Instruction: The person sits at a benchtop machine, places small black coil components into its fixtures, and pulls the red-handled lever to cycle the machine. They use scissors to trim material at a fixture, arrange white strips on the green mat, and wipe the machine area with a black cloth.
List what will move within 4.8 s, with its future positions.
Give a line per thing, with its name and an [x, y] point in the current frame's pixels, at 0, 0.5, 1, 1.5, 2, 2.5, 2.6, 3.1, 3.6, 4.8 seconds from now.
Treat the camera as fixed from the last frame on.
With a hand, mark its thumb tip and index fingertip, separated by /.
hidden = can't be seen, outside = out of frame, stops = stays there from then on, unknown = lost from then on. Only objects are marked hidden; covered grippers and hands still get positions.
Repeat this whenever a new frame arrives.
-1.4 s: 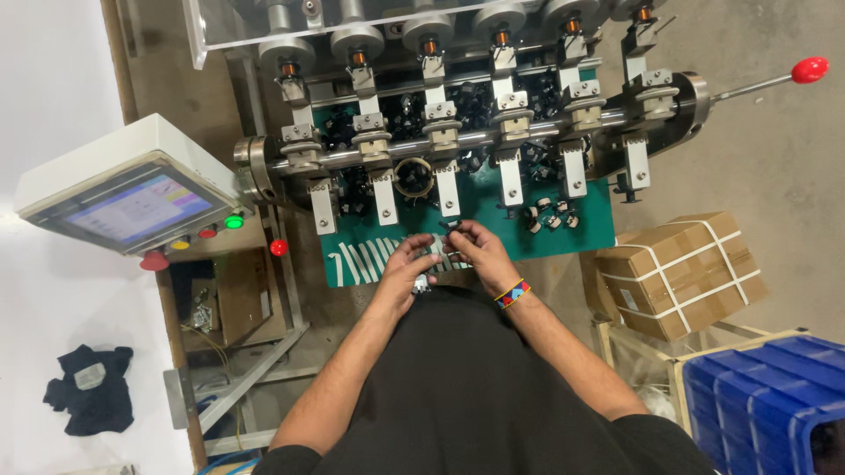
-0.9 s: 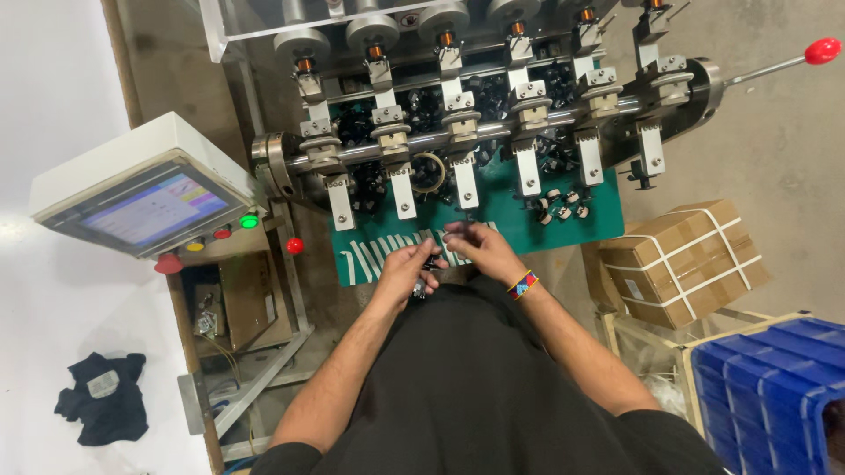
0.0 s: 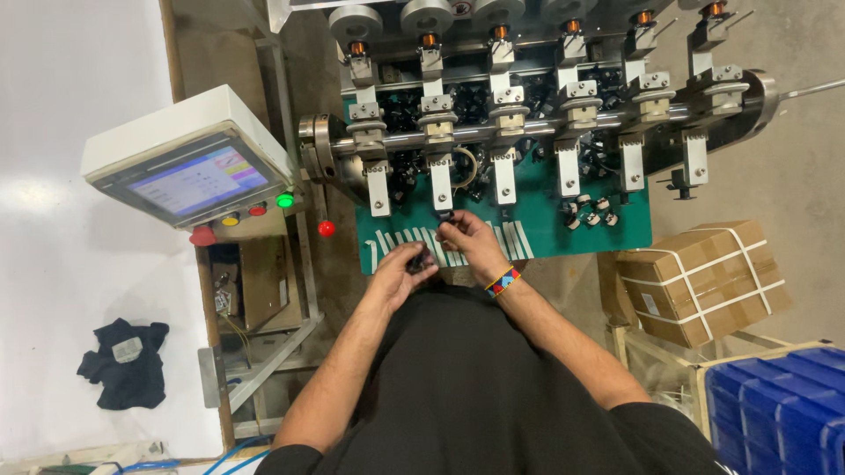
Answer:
bunch of white-taped black coils: [590, 214] [590, 214] [590, 214] [590, 214] [590, 214] [586, 205] [591, 207] [600, 205] [605, 197] [599, 197]
small black coil bobbin: [417, 263] [399, 256] [380, 246] [384, 223] stops
left hand: [417, 246]/[423, 245] [417, 260]/[408, 242] [397, 255]/[374, 229] [387, 254]/[391, 255] [383, 327]/[375, 337] [425, 272]/[421, 273] [438, 271]/[434, 274] [463, 352]/[466, 357] [478, 321]/[475, 328] [470, 333]/[466, 343]
right hand: [445, 227]/[444, 224] [435, 231]/[431, 228] [400, 238]/[397, 235] [392, 221]/[387, 226] [510, 248]/[516, 235] [568, 234]/[560, 210] [572, 230]/[565, 209] [590, 226]/[587, 206] [596, 217]/[590, 192] [592, 209]/[591, 190]

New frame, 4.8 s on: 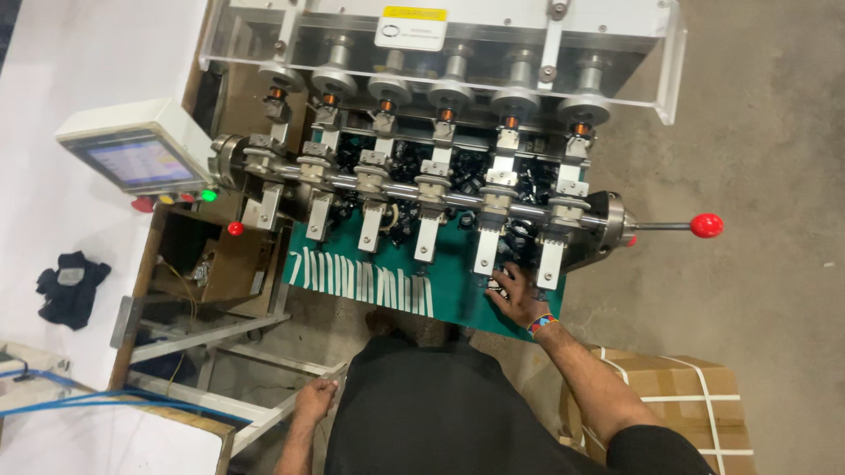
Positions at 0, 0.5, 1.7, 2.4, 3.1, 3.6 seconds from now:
black cloth: [71, 289] [71, 289] [71, 289] [69, 285] [303, 322] [323, 322]
bunch of white-taped black coils: [504, 282] [445, 283] outside [168, 461] hidden hidden
left hand: [344, 372]/[341, 381] [320, 403]/[319, 409] [114, 468]/[115, 455] [75, 291]/[58, 293] [228, 341]/[246, 338] [233, 366]/[263, 288]
right hand: [488, 291]/[493, 273] [427, 285]/[432, 279] outside [352, 357]/[360, 348] [281, 312]/[262, 298] [343, 319]/[281, 279]

